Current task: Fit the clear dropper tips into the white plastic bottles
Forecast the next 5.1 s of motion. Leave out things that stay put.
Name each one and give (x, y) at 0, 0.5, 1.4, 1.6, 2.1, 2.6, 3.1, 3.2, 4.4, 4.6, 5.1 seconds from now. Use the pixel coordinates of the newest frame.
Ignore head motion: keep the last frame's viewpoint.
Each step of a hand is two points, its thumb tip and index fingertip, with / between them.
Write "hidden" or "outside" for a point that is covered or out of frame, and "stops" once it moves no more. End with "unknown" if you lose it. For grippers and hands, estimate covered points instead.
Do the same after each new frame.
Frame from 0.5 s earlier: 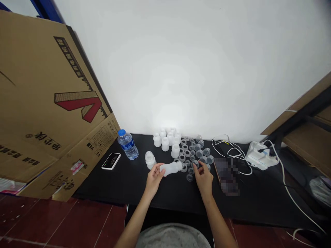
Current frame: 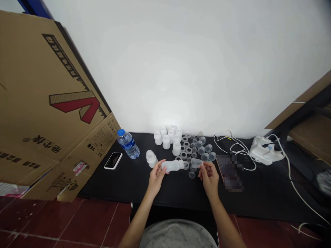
white plastic bottle with collar and tip: (172, 165) (175, 168) (175, 171) (173, 168) (176, 168) (167, 158) (165, 156) (165, 155) (164, 160) (167, 161) (166, 157)
clear dome cap: (197, 163) (189, 169) (175, 165) (173, 163) (176, 164) (167, 153) (164, 151) (163, 150) (159, 161) (164, 169) (167, 166)
left hand: (166, 167)/(166, 160) (169, 172)/(168, 163) (175, 178)/(174, 167) (174, 175)/(170, 164) (183, 192)/(183, 173) (178, 175)/(173, 161) (179, 174)/(172, 161) (179, 174)/(172, 160) (179, 175)/(171, 162) (179, 175)/(171, 162) (171, 174)/(169, 162)
right hand: (202, 165)/(202, 164) (193, 170)/(195, 173) (194, 168)/(193, 167) (194, 167)/(194, 167) (196, 167)/(195, 167) (195, 167)/(194, 165) (184, 175)/(184, 168) (184, 175)/(184, 171) (185, 174)/(185, 172) (185, 175)/(185, 172) (168, 175)/(158, 169)

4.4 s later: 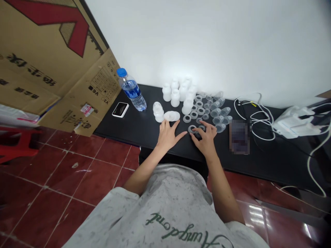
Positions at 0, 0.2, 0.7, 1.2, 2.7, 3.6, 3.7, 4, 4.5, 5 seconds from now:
white plastic bottle with collar and tip: (172, 116) (175, 117) (175, 113) (176, 123) (172, 123) (166, 111) (167, 110) stops
clear dome cap: (167, 116) (171, 124) (176, 121) (182, 117) hidden hidden hidden hidden (165, 101) (165, 101)
left hand: (186, 132)/(179, 120) (186, 132)/(180, 120) (178, 130)/(177, 119) (178, 128)/(176, 119) (168, 127)/(169, 120) (155, 119)/(147, 112) (156, 116)/(144, 105) (158, 113)/(154, 106) (168, 128)/(170, 125) (188, 129)/(188, 129)
right hand: (192, 133)/(193, 131) (192, 133)/(193, 130) (174, 130)/(165, 123) (177, 123)/(176, 113) (170, 109)/(177, 120) (167, 104)/(174, 108) (165, 104)/(170, 105) (160, 102)/(166, 100) (204, 122)/(203, 124) (199, 134)/(197, 132)

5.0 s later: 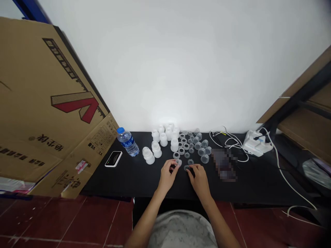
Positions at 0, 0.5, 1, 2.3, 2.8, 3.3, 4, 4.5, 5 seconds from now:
translucent collar ring: (178, 163) (177, 163) (177, 163) (179, 166) (180, 166) (184, 168) (181, 168) (179, 172) (178, 166)
clear dropper tip: (187, 168) (182, 165) (178, 165) (179, 167) (180, 167) (184, 169) (184, 168) (182, 172) (181, 169)
white plastic bottle: (174, 145) (174, 145) (174, 145) (174, 145) (174, 145) (175, 145) (170, 155) (168, 166) (164, 165)
left hand: (178, 166)/(178, 166) (177, 167)/(176, 166) (179, 168)/(176, 160) (181, 171)/(178, 162) (180, 168)/(180, 164) (180, 148)/(174, 137) (171, 159)/(171, 156) (171, 170)/(167, 161) (165, 169)/(162, 163)
right hand: (189, 168)/(187, 167) (181, 167)/(182, 165) (180, 171)/(182, 160) (179, 175)/(178, 161) (180, 172)/(181, 163) (181, 171)/(182, 164) (183, 168)/(183, 165) (180, 171)/(182, 171) (181, 169)/(182, 169)

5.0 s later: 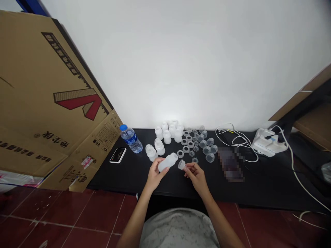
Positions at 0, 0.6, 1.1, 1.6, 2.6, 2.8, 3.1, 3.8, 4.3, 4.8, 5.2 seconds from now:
white plastic bottle: (168, 163) (165, 162) (165, 163) (166, 164) (168, 165) (169, 166) (169, 167) (170, 167) (170, 167) stops
left hand: (168, 167)/(165, 161) (161, 164)/(157, 156) (162, 164)/(158, 155) (164, 165)/(160, 157) (166, 166)/(162, 158) (166, 167)/(163, 159) (166, 168)/(163, 159) (168, 169)/(163, 160) (169, 171)/(164, 161) (169, 171)/(165, 160) (170, 173)/(167, 161)
right hand: (184, 168)/(186, 167) (183, 169)/(184, 169) (183, 169)/(183, 169) (183, 170)/(182, 169) (185, 169)/(184, 172) (184, 170)/(185, 171) (185, 167)/(187, 176) (186, 167)/(185, 177) (186, 168)/(188, 179) (187, 166)/(186, 174) (187, 165)/(188, 175)

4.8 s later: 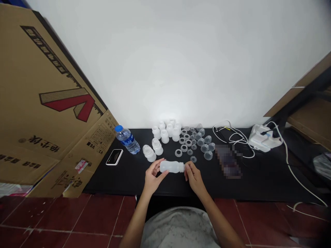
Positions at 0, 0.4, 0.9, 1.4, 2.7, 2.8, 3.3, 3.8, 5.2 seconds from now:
translucent collar ring: (182, 167) (182, 168) (180, 166) (183, 165) (169, 153) (169, 152) (172, 154) (171, 151) (166, 154)
clear dropper tip: (185, 167) (185, 168) (185, 167) (187, 165) (171, 148) (170, 147) (174, 149) (173, 147) hidden
clear dome cap: (208, 156) (208, 156) (208, 156) (208, 156) (203, 163) (201, 159) (176, 143) (173, 146) (167, 150)
right hand: (186, 165)/(185, 173) (186, 164)/(187, 174) (180, 171)/(180, 163) (183, 168)/(182, 163) (201, 162)/(206, 158) (199, 159)/(203, 153) (178, 141)/(179, 138) (171, 157)/(173, 142) (165, 164)/(165, 147)

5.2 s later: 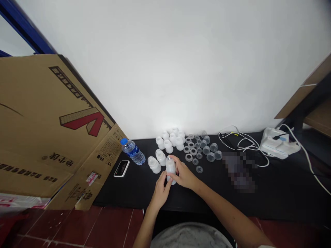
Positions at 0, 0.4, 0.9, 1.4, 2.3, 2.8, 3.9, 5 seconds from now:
translucent collar ring: (170, 165) (169, 172) (163, 169) stops
clear dome cap: (170, 161) (168, 169) (162, 166) stops
translucent collar ring: (182, 164) (182, 164) (181, 167) (181, 167) (184, 172) (184, 174) (187, 176) (185, 177)
clear dropper tip: (199, 169) (199, 169) (199, 169) (199, 169) (189, 173) (188, 174) stops
white plastic bottle: (169, 146) (169, 146) (169, 146) (169, 146) (169, 146) (169, 146) (169, 146) (179, 156)
left hand: (171, 177)/(173, 170) (170, 177)/(170, 167) (167, 178)/(164, 169) (179, 188)/(183, 177) (186, 176)/(181, 169) (188, 178)/(185, 171) (189, 179)/(188, 171) (188, 181)/(185, 172)
right hand: (169, 175)/(169, 157) (168, 177)/(165, 164) (180, 161)/(180, 165) (198, 167)/(199, 164) (190, 177)/(186, 167) (187, 183)/(185, 168) (188, 178)/(186, 170) (182, 167)/(183, 158)

